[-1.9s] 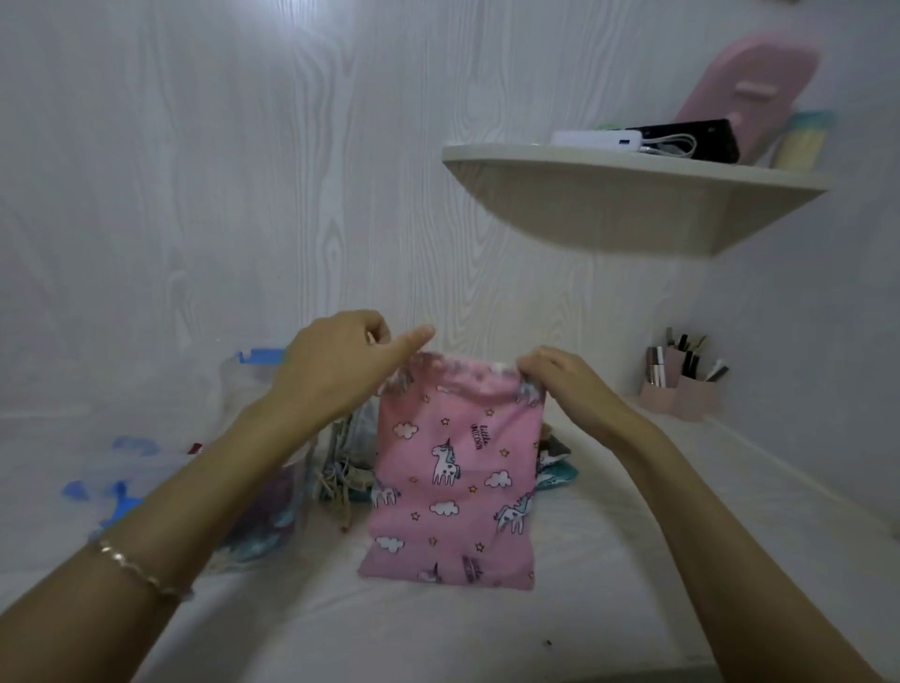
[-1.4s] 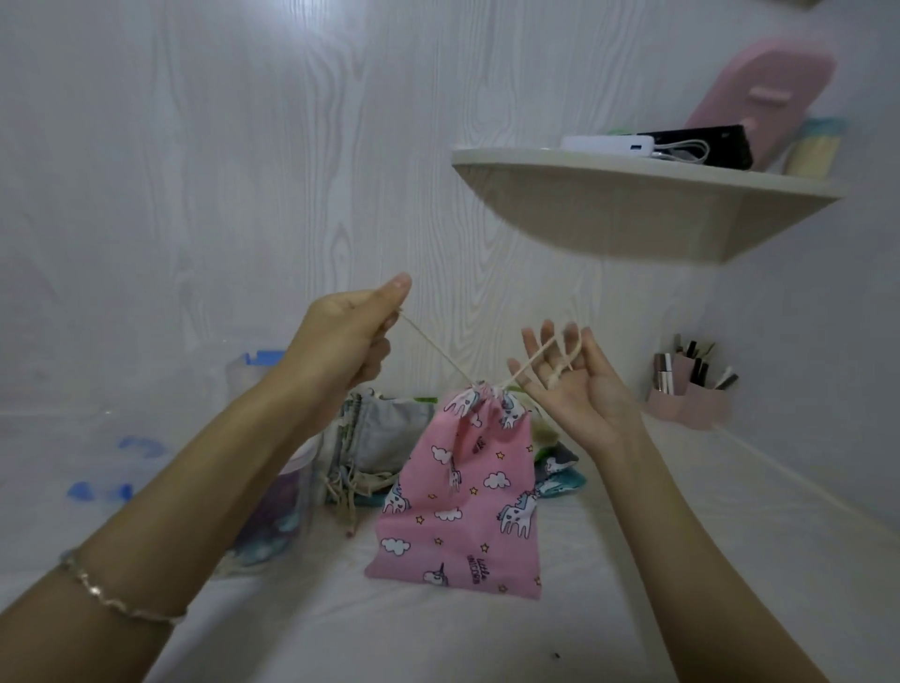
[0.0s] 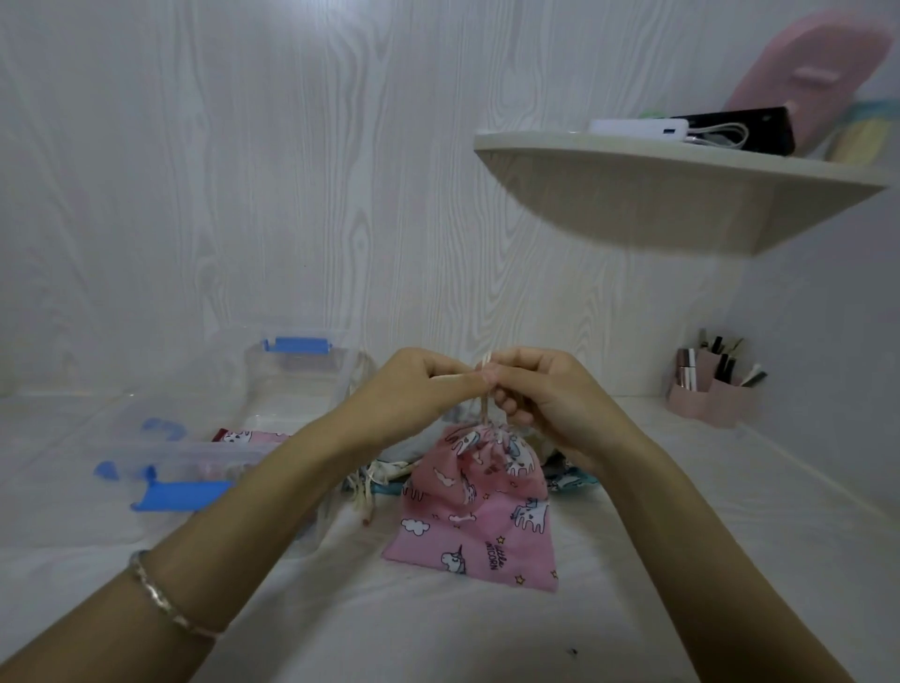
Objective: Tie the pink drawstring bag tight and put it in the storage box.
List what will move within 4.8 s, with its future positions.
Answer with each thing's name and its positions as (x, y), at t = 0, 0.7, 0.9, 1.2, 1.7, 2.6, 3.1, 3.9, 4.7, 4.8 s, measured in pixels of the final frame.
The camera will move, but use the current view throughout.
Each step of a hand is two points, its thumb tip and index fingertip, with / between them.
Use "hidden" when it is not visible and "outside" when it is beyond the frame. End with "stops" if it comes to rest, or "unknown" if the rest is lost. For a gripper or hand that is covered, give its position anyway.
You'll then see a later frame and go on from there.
left hand: (489, 373)/(494, 391) (490, 367)/(482, 392) (489, 363)/(488, 392) (421, 313)/(416, 326) (481, 349)/(463, 343) (506, 389)/(506, 403) (512, 392)/(498, 408) (475, 383)/(478, 393) (476, 403)/(471, 403) (475, 403)/(467, 408)
right hand: (482, 375)/(476, 377) (490, 387)/(488, 381) (542, 310)/(496, 319) (579, 322)/(552, 336) (471, 403)/(453, 432) (498, 372)/(494, 380) (506, 399)/(514, 413) (530, 379)/(523, 392) (488, 426)/(483, 435) (480, 430)/(483, 442)

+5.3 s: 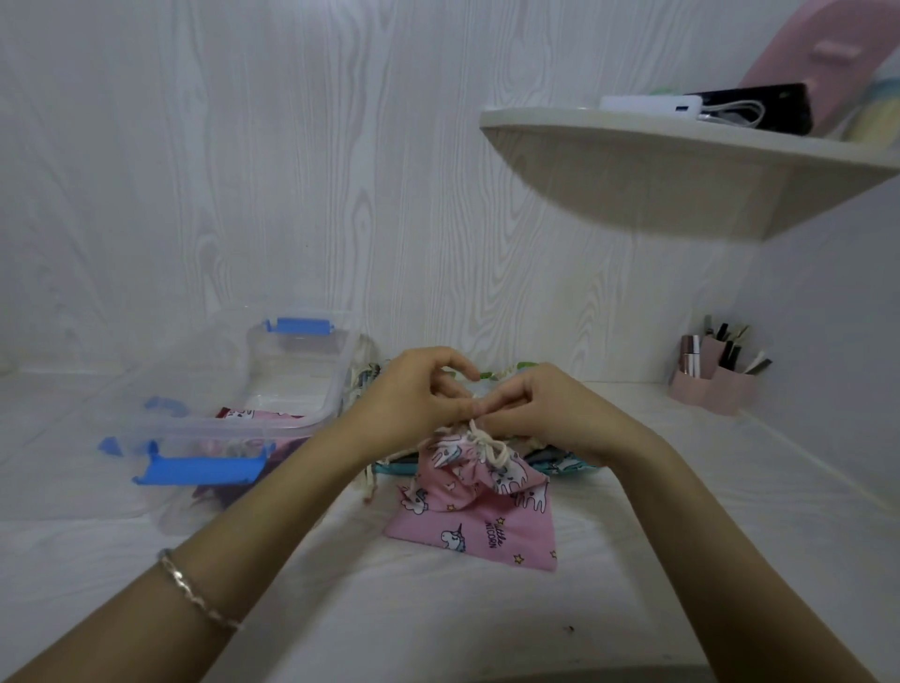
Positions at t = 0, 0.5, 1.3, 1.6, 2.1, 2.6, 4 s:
pink unicorn drawstring bag: (478, 504) (478, 503) (479, 503) (480, 503) (480, 501) (481, 483) (283, 333)
left hand: (485, 409)/(481, 384) (486, 404)/(474, 428) (487, 407)/(486, 430) (488, 407)/(488, 429) (492, 405)/(502, 418) (467, 368)/(455, 401) (282, 299)/(319, 342)
right hand: (475, 428)/(467, 428) (477, 410)/(469, 390) (489, 421)/(504, 397) (495, 410)/(498, 406) (498, 409)/(494, 409) (500, 408)/(496, 402) (269, 346)/(263, 326)

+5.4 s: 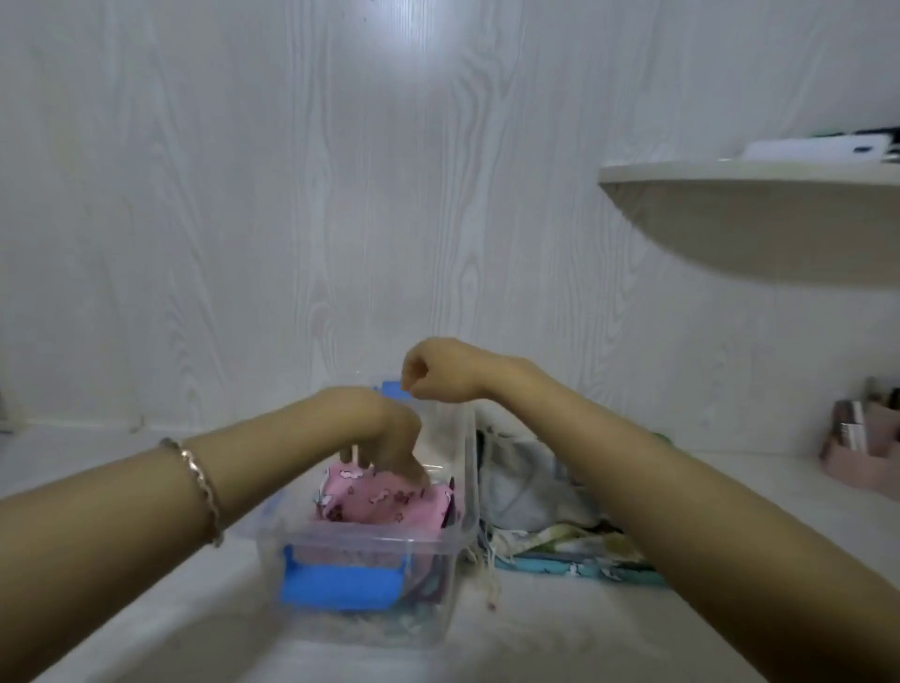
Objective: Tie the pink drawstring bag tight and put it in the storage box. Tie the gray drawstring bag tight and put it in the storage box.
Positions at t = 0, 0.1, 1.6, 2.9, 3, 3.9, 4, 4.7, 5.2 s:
gray drawstring bag: (541, 486) (541, 486) (745, 538) (839, 651) (849, 681) outside outside outside outside
left hand: (416, 489)/(374, 486) (469, 400)/(444, 402) (582, 480)/(618, 528) (502, 404)/(546, 429) (525, 401)/(568, 431) (654, 452)/(678, 480) (642, 462)/(666, 480) (646, 525)/(628, 571) (663, 500)/(649, 550)
right hand: (416, 390)/(411, 394) (467, 359)/(457, 364) (634, 448)/(634, 473) (778, 504)/(797, 528) (766, 496)/(782, 530) (651, 517)/(636, 532) (656, 518)/(637, 545) (659, 564)/(633, 527) (652, 532)/(625, 502)

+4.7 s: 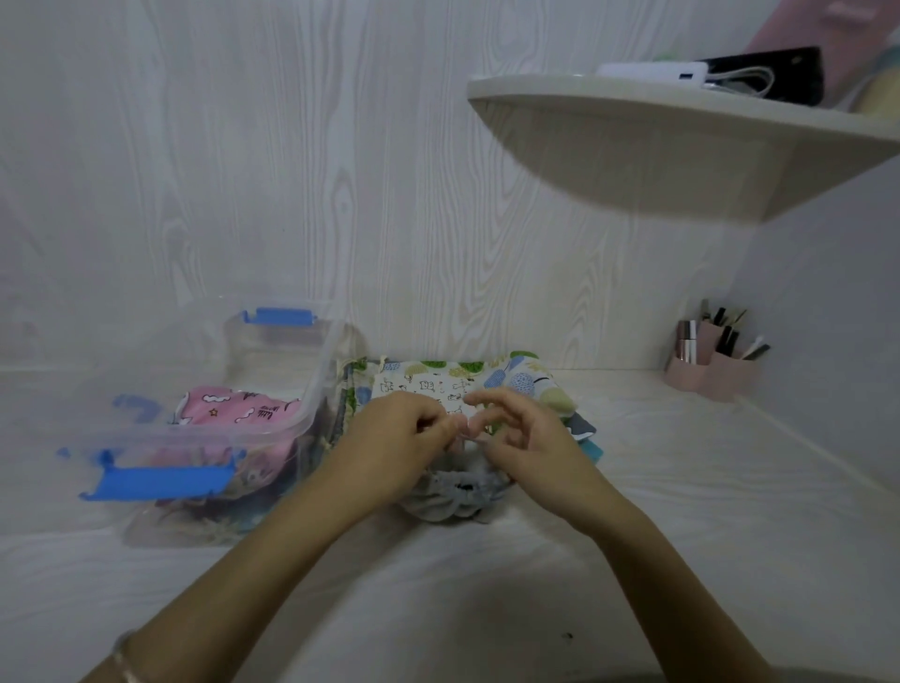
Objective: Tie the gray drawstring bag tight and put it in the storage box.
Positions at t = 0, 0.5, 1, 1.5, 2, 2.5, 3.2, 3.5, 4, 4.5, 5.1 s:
gray drawstring bag: (456, 486) (463, 485) (465, 463) (450, 498) (456, 482) (470, 494) (455, 495) (454, 497) (457, 487) (461, 463) (460, 499)
left hand: (468, 411)/(453, 451) (478, 386)/(463, 429) (415, 338)/(415, 375) (494, 359)/(474, 387) (453, 428)/(459, 429) (504, 437)/(506, 428) (475, 439)/(470, 459) (475, 443)/(464, 462) (469, 423)/(465, 454) (441, 420)/(444, 435) (450, 443)/(451, 457)
right hand: (484, 446)/(463, 416) (464, 412)/(449, 392) (539, 379)/(514, 371) (450, 444)/(427, 472) (484, 416)/(465, 433) (488, 424)/(470, 432) (468, 449)/(454, 436) (470, 448)/(457, 452) (471, 439)/(475, 420) (515, 422)/(506, 429) (449, 470)/(486, 498)

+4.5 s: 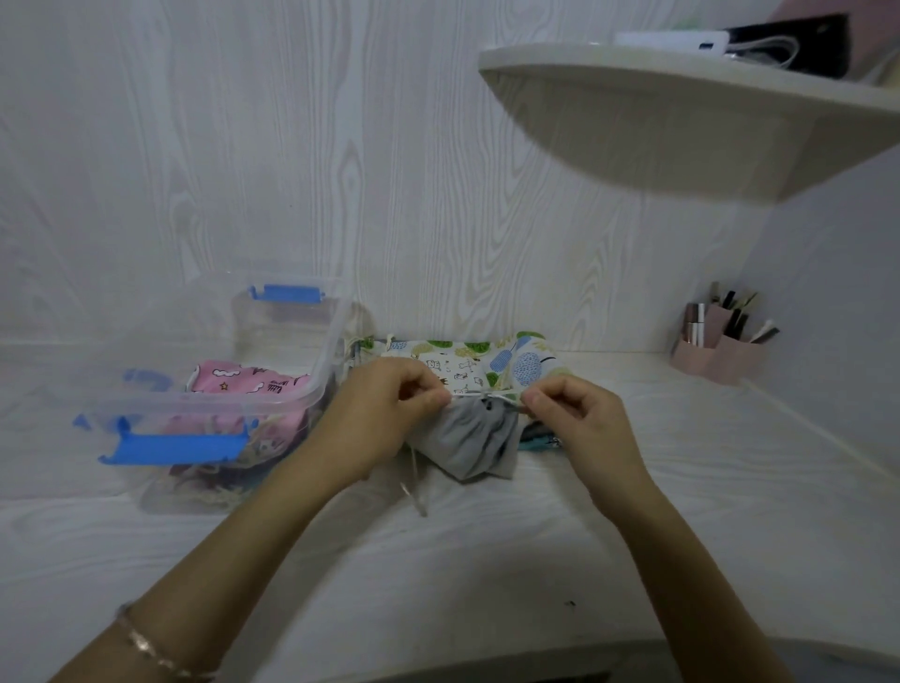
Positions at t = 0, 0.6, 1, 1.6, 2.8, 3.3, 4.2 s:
gray drawstring bag: (468, 437) (468, 471) (465, 485) stops
left hand: (450, 395)/(452, 409) (458, 417)/(458, 430) (466, 450)/(467, 456) (455, 448)/(456, 451) (456, 419)/(465, 415) (458, 439)/(443, 407) (471, 418)/(472, 427)
right hand: (522, 397)/(514, 404) (456, 444)/(493, 471) (472, 456)/(471, 467) (454, 449)/(442, 457) (452, 440)/(447, 452) (460, 439)/(455, 421) (471, 435)/(461, 441)

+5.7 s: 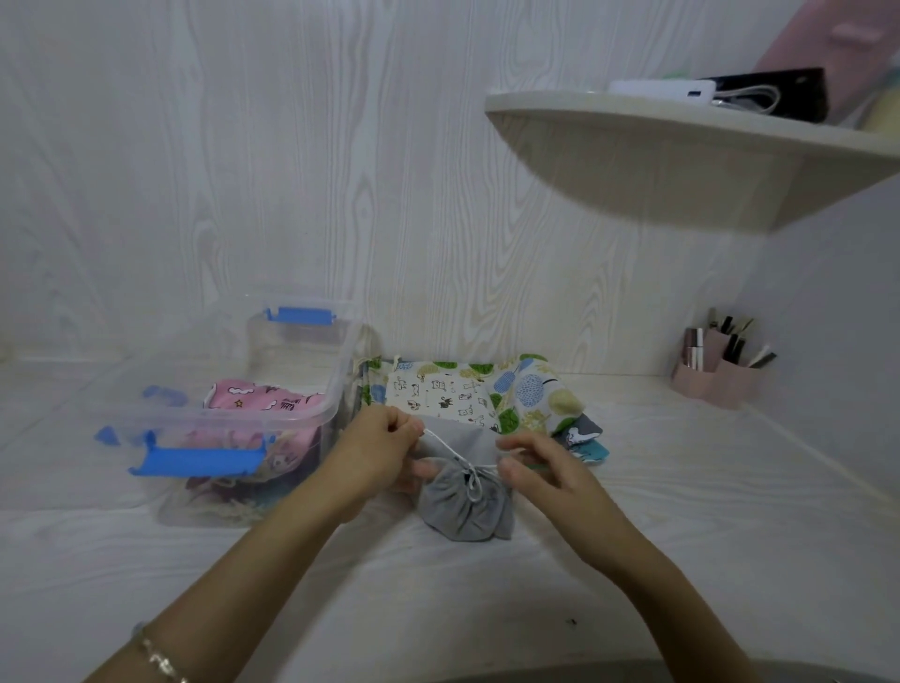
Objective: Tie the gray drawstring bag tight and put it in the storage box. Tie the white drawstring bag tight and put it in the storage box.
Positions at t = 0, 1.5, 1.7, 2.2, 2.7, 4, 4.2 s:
gray drawstring bag: (464, 482) (294, 233) (286, 258) (238, 384) (304, 410) (260, 403) (260, 403)
left hand: (420, 421)/(422, 445) (227, 151)/(309, 201) (245, 219)/(296, 241) (237, 321)/(237, 333) (268, 440)/(260, 448) (415, 424)/(410, 420) (401, 421)/(401, 416)
right hand: (489, 472)/(488, 445) (318, 209)/(298, 168) (302, 240)/(290, 210) (265, 396)/(245, 372) (308, 382)/(318, 380) (477, 414)/(452, 420) (475, 416)/(452, 419)

